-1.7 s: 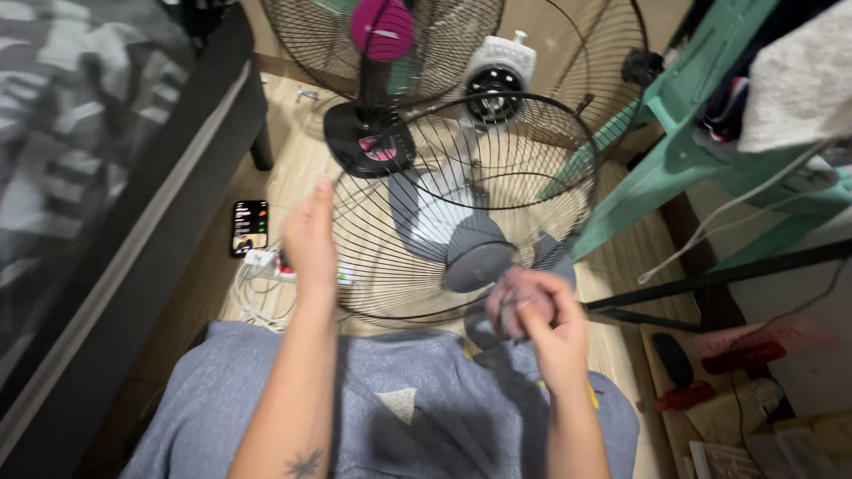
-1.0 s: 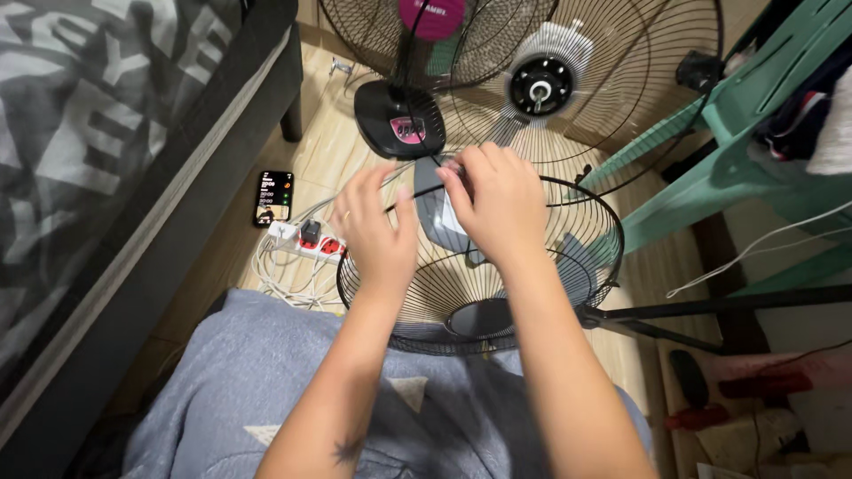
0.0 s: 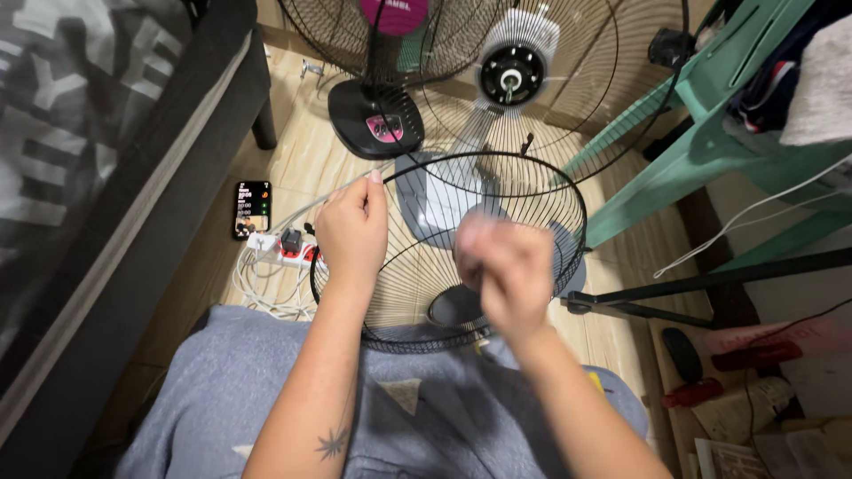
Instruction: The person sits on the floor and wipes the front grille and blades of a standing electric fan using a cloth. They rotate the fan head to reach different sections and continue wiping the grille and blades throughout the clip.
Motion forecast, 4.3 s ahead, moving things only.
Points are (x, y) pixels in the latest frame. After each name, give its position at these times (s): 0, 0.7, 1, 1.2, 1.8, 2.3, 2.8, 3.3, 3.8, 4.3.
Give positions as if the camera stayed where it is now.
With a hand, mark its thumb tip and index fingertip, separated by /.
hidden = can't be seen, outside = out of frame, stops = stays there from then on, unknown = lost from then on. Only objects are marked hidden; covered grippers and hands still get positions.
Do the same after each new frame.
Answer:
black wire front grille with grey centre cap: (450, 259) (450, 262) (464, 274) (467, 273) (460, 259) (468, 263) (437, 253) (440, 240) (465, 251) (471, 245)
small pink cloth: (475, 242) (458, 317) (551, 232) (494, 184) (464, 305) (507, 187) (475, 279) (452, 238) (503, 151) (488, 293)
left hand: (377, 177)/(374, 206) (379, 180)/(375, 212) (403, 189)/(395, 219) (403, 192)/(394, 223) (455, 152)/(414, 168) (469, 164)/(429, 183) (372, 152)/(348, 192) (341, 173)/(335, 217) (363, 181)/(353, 218) (381, 179)/(370, 208)
right hand: (486, 252)/(472, 242) (481, 320)/(471, 301) (568, 225)/(576, 209) (486, 207)/(486, 178) (476, 319)/(461, 303) (523, 193)/(514, 156) (505, 271)/(495, 259) (456, 259)/(448, 225) (523, 173)/(534, 129) (494, 302)/(485, 283)

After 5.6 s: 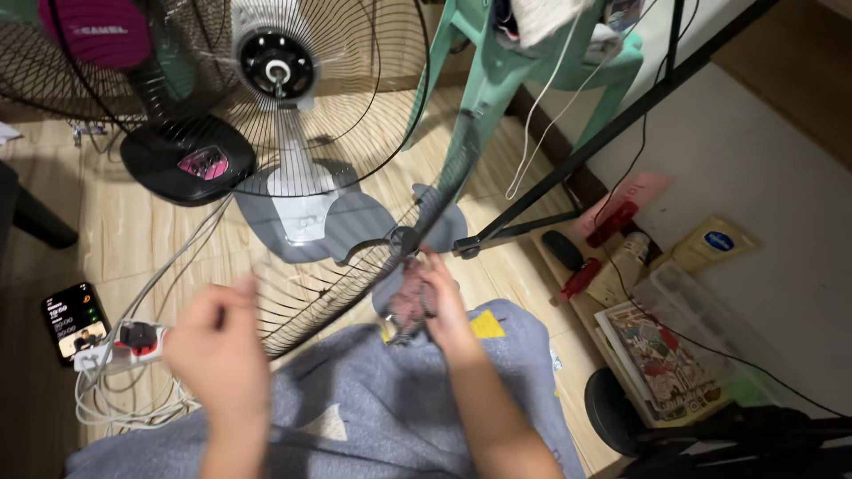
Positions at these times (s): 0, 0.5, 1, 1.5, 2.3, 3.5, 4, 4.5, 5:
black wire front grille with grey centre cap: (373, 259) (425, 297) (378, 227) (473, 228) (519, 215) (504, 171) (495, 170) (507, 190) (507, 190)
small pink cloth: (409, 301) (509, 273) (563, 248) (622, 276) (616, 305) (570, 261) (567, 255) (559, 254) (325, 293)
white and grey standing fan with rear grille: (281, 82) (281, 82) (281, 82) (281, 82) (281, 82) (281, 82) (281, 82) (281, 82) (263, 99)
left hand: (250, 278)/(247, 309) (343, 307)/(335, 317) (188, 131)/(202, 188) (339, 127)/(339, 128) (326, 329)/(312, 320) (317, 346)/(307, 341) (364, 313)/(344, 300) (169, 228)/(141, 218) (283, 208)/(246, 187)
right hand: (423, 270)/(421, 247) (508, 245)/(532, 219) (555, 220)/(554, 186) (645, 237)/(630, 251) (651, 260)/(636, 278) (609, 202)/(594, 212) (591, 212)/(578, 216) (584, 221)/(577, 235) (327, 258)/(325, 270)

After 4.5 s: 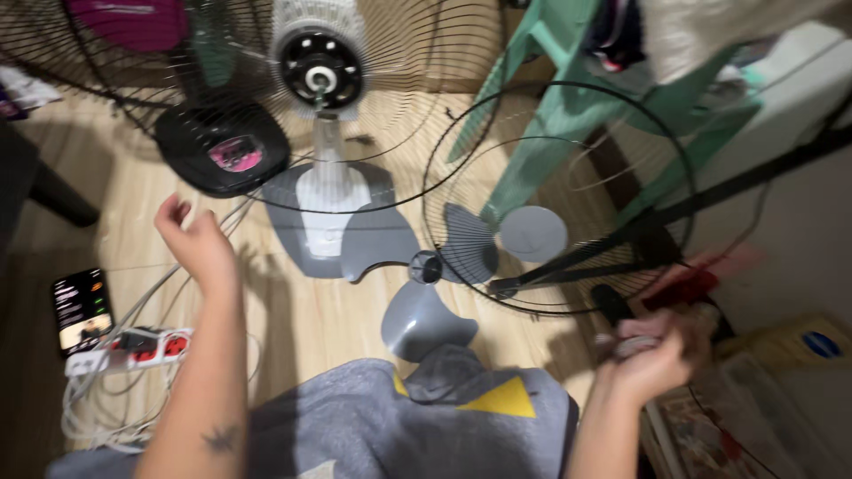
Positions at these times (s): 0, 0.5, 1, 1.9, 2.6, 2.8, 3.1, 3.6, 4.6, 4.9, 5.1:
small pink cloth: (642, 335) (353, 311) (351, 308) (385, 272) (464, 371) (454, 333) outside (170, 105) (775, 89) (366, 407) (300, 412)
white and grey standing fan with rear grille: (322, 90) (324, 88) (304, 107) (277, 219) (262, 255) (262, 255) (245, 237) (247, 248) (5, 343) stops
left hand: (204, 216)/(176, 200) (324, 207)/(290, 178) (331, 194)/(299, 159) (317, 277)/(287, 255) outside unknown
right hand: (685, 304)/(670, 317) (362, 272)/(357, 284) (355, 276)/(349, 283) (392, 242)/(376, 241) (489, 357)/(469, 350) (477, 319)/(490, 278) unknown

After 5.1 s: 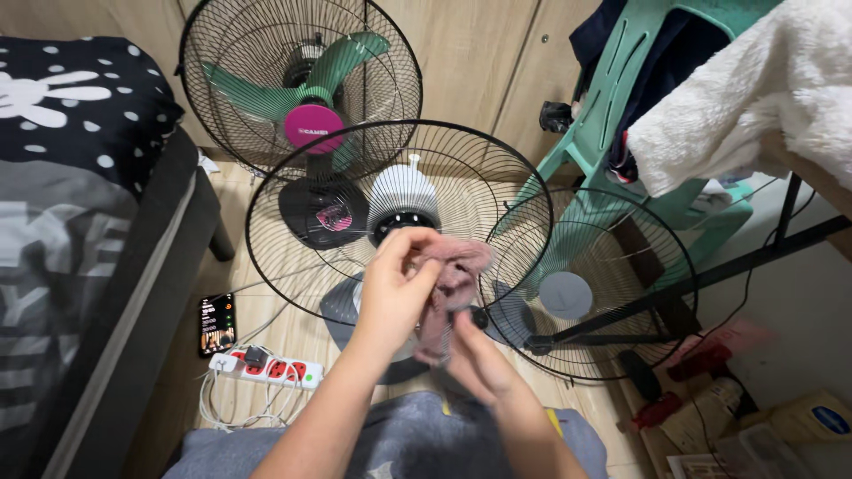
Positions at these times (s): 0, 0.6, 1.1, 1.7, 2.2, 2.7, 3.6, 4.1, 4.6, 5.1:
small pink cloth: (450, 286) (327, 144) (374, 129) (517, 273) (367, 208) (337, 224) (387, 148) (379, 157) (377, 218) (338, 223)
white and grey standing fan with rear grille: (403, 239) (384, 238) (388, 240) (390, 238) (398, 237) (398, 235) (387, 226) (393, 230) (378, 240) (387, 234)
left hand: (444, 267)/(452, 245) (253, 231)/(244, 207) (247, 230)/(247, 215) (236, 239)/(234, 224) (272, 305)/(267, 282) (298, 333)/(279, 302) (361, 140)/(370, 126) stops
right hand: (470, 306)/(432, 282) (348, 160)/(333, 108) (413, 156)/(395, 115) (510, 271)/(524, 260) (363, 224)/(379, 190) (338, 238)/(343, 214) (392, 151)/(407, 140) (340, 165)/(366, 145) (384, 217)/(374, 199) (305, 220)/(330, 198)

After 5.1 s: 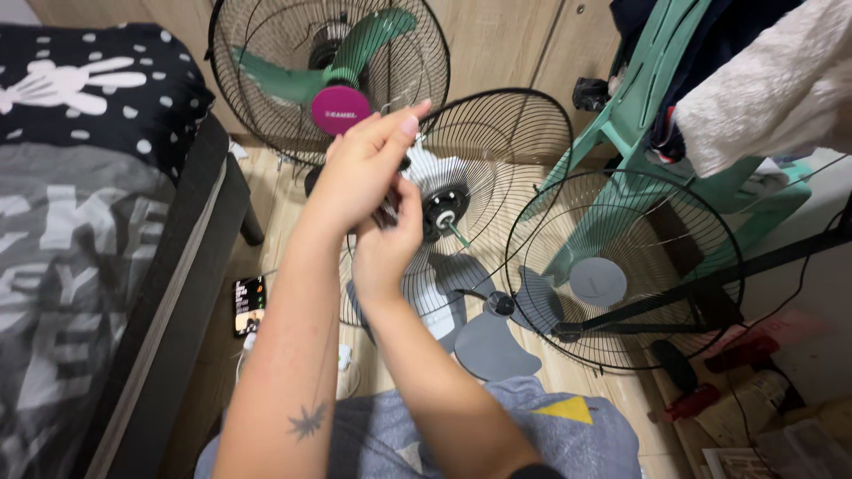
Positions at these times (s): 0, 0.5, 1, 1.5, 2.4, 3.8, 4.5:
small pink cloth: (387, 206) (407, 196) (399, 220) (343, 260) (333, 283) (354, 251) (335, 285)
left hand: (411, 121)/(424, 106) (419, 119)/(429, 96) (314, 263)/(328, 232) (309, 267)/(315, 234) (302, 295)/(304, 267) (336, 303)/(308, 272) (328, 313)/(307, 280)
right hand: (355, 202)/(380, 181) (423, 219)/(413, 199) (380, 230)/(411, 209) (341, 272)/(343, 248) (336, 294)/(330, 277) (377, 263)/(380, 238) (340, 304)/(343, 267)

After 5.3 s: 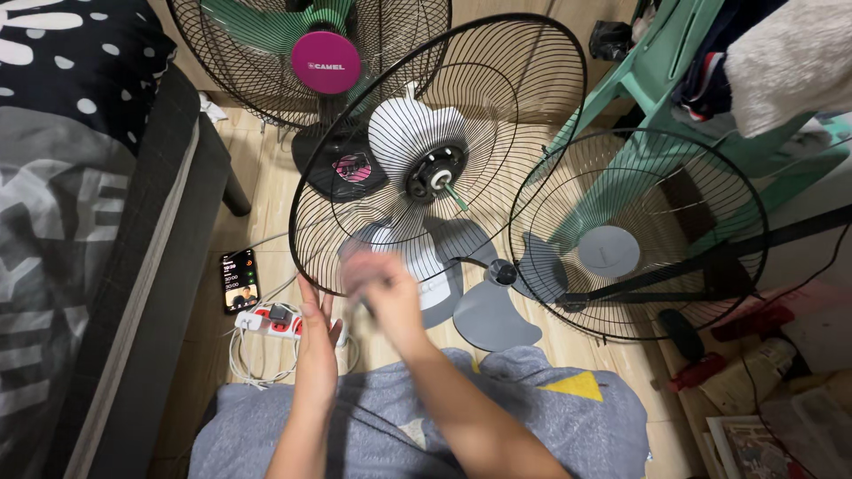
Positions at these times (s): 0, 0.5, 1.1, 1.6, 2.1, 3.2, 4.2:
small pink cloth: (359, 266) (374, 249) (418, 233) (358, 279) (352, 282) (407, 209) (463, 193)
left hand: (303, 301)/(303, 275) (320, 308)/(321, 282) (332, 312)/(327, 286) (328, 288)/(326, 280) (330, 287)/(331, 287) (369, 293)/(367, 298) (361, 321)/(361, 318)
right hand: (368, 278)/(361, 260) (373, 260)/(376, 241) (415, 231)/(419, 213) (376, 298)/(360, 275) (373, 302)/(356, 283) (399, 221)/(407, 207) (466, 167)/(461, 161)

